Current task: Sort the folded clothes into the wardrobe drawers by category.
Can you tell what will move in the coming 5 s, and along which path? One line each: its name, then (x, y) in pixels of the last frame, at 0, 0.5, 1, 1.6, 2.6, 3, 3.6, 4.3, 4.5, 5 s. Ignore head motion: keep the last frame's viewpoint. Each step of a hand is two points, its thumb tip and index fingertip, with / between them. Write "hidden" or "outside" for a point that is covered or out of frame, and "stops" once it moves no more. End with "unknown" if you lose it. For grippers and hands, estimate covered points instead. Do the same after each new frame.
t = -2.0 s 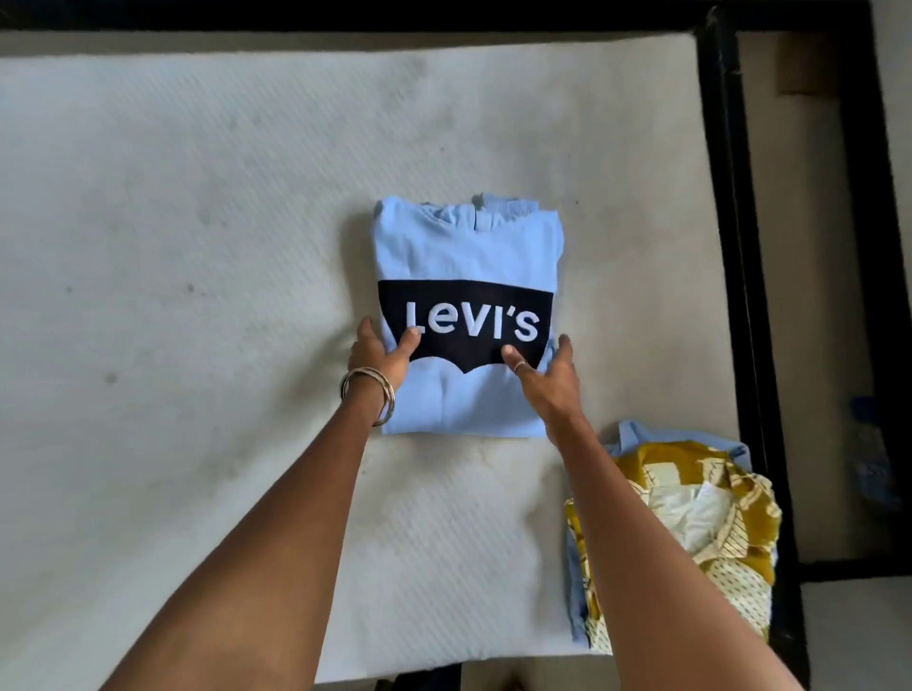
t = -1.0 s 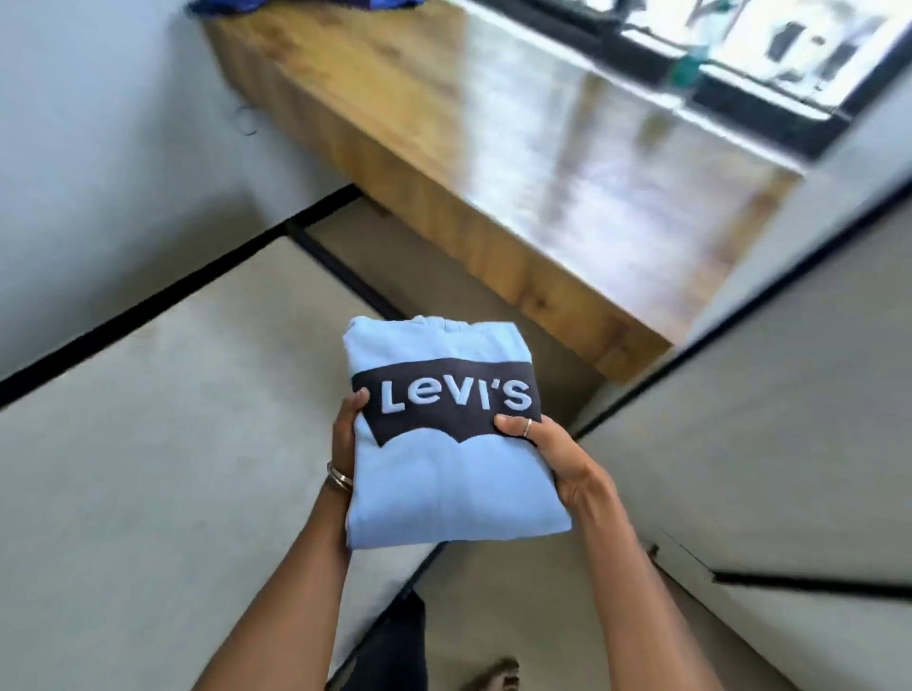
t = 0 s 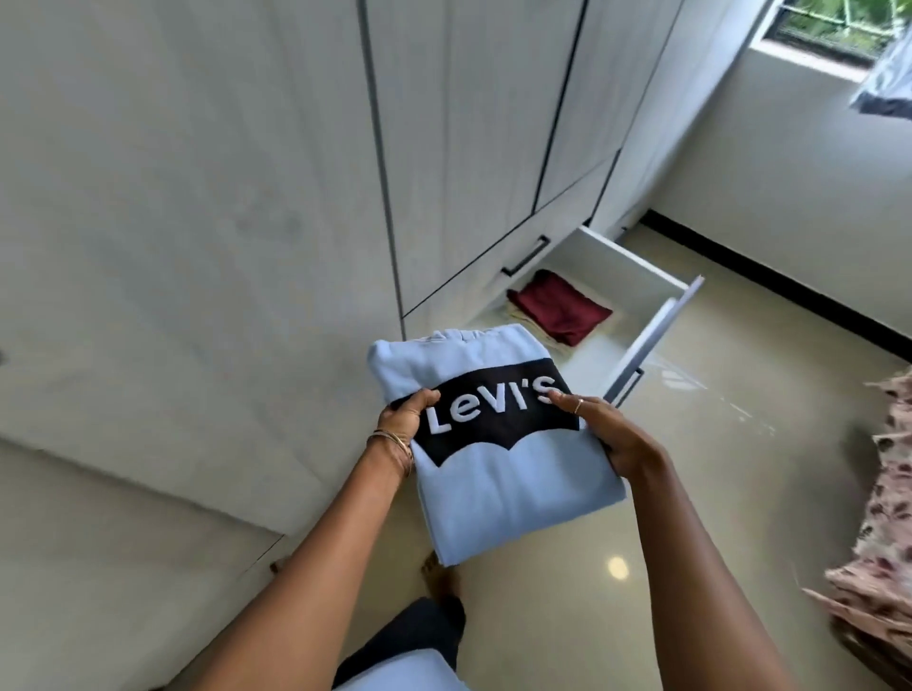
light blue Levi's hoodie: (494, 435) (551, 345) (524, 339) (502, 364) (509, 349) (509, 349) hidden hidden hidden hidden
white drawer with black handle: (591, 321) (591, 321) (591, 321) (591, 321) (573, 345) (544, 319) (504, 311) (513, 307) stops
white drawer with black handle: hidden hidden hidden hidden hidden hidden (502, 350) (502, 350) (509, 349) (530, 350)
left hand: (442, 399)/(441, 399) (501, 311)/(513, 337) (493, 357)/(500, 359) (492, 387)/(478, 393) (592, 413)/(583, 382) (546, 367)/(528, 374) (470, 368)/(466, 338) (498, 381)/(494, 357) (504, 383)/(499, 359) (545, 397)/(550, 395)
right hand: (541, 395)/(538, 407) (587, 328)/(583, 323) (543, 335)/(532, 323) (542, 360)/(553, 368) (599, 356)/(624, 375) unknown

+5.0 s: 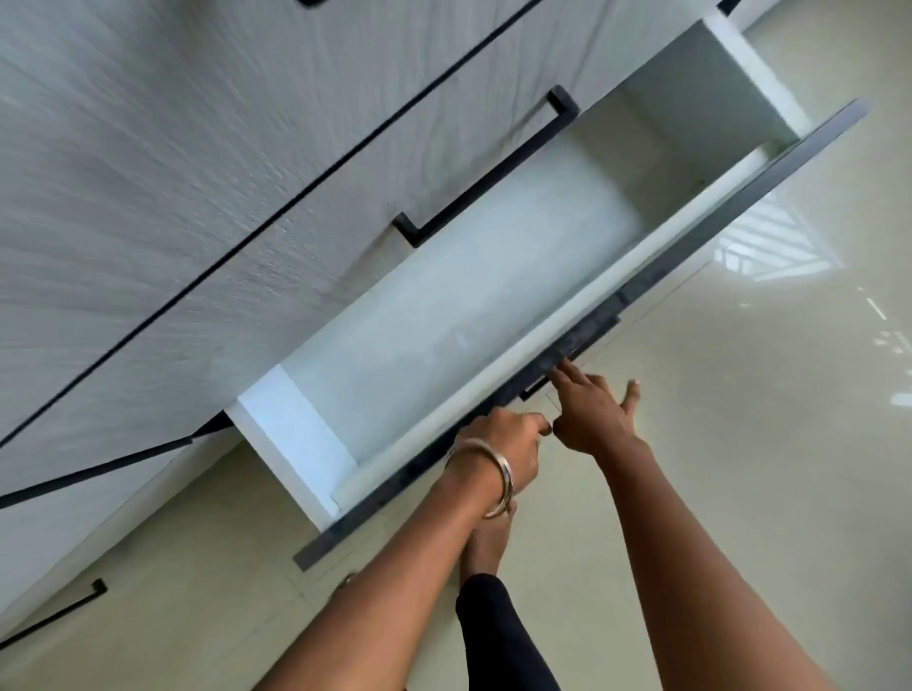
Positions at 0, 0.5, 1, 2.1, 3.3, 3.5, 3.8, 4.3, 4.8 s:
white drawer with black handle: (520, 292) (557, 325) (566, 332) (565, 287) stops
left hand: (527, 436)/(546, 419) (520, 514)/(534, 468) (513, 538)/(514, 496) unknown
right hand: (561, 418)/(549, 367) (589, 442)/(626, 442) (613, 483)/(679, 452) unknown

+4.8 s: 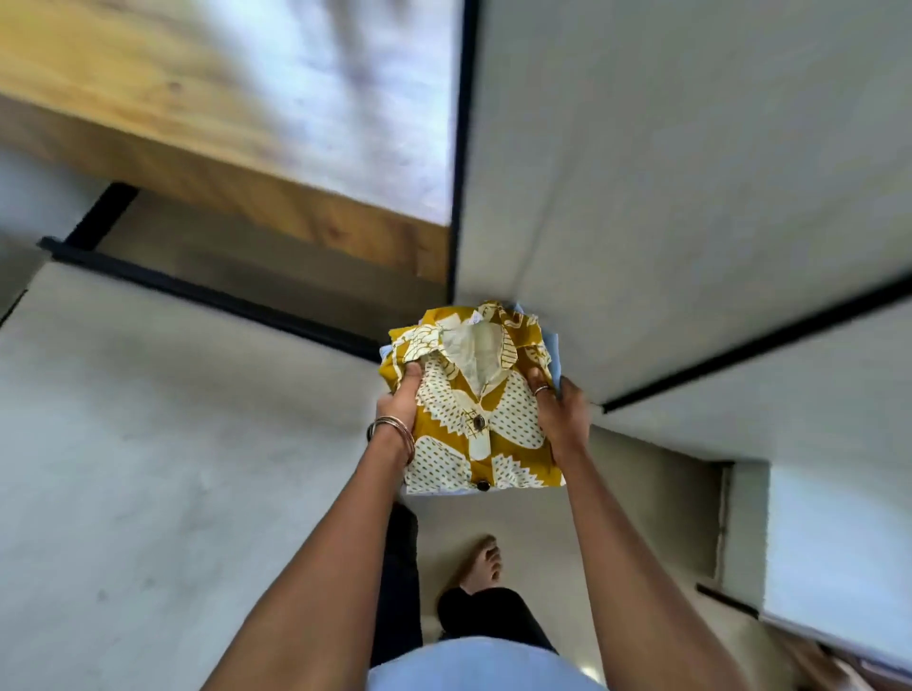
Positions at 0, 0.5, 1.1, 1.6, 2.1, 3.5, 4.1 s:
folded yellow patterned and blue shirt stack: (473, 402) (769, 495) outside outside outside (897, 548) hidden
white drawer with black handle: (834, 549) (834, 549) (834, 549) (834, 549) (834, 549) (884, 575) (904, 526)
left hand: (416, 356)/(416, 392) (764, 412)/(706, 437) outside outside (911, 579)/(887, 557) (866, 644)/(881, 613) (851, 526)/(850, 514)
right hand: (536, 369)/(537, 395) (909, 523)/(873, 546) outside outside outside outside outside

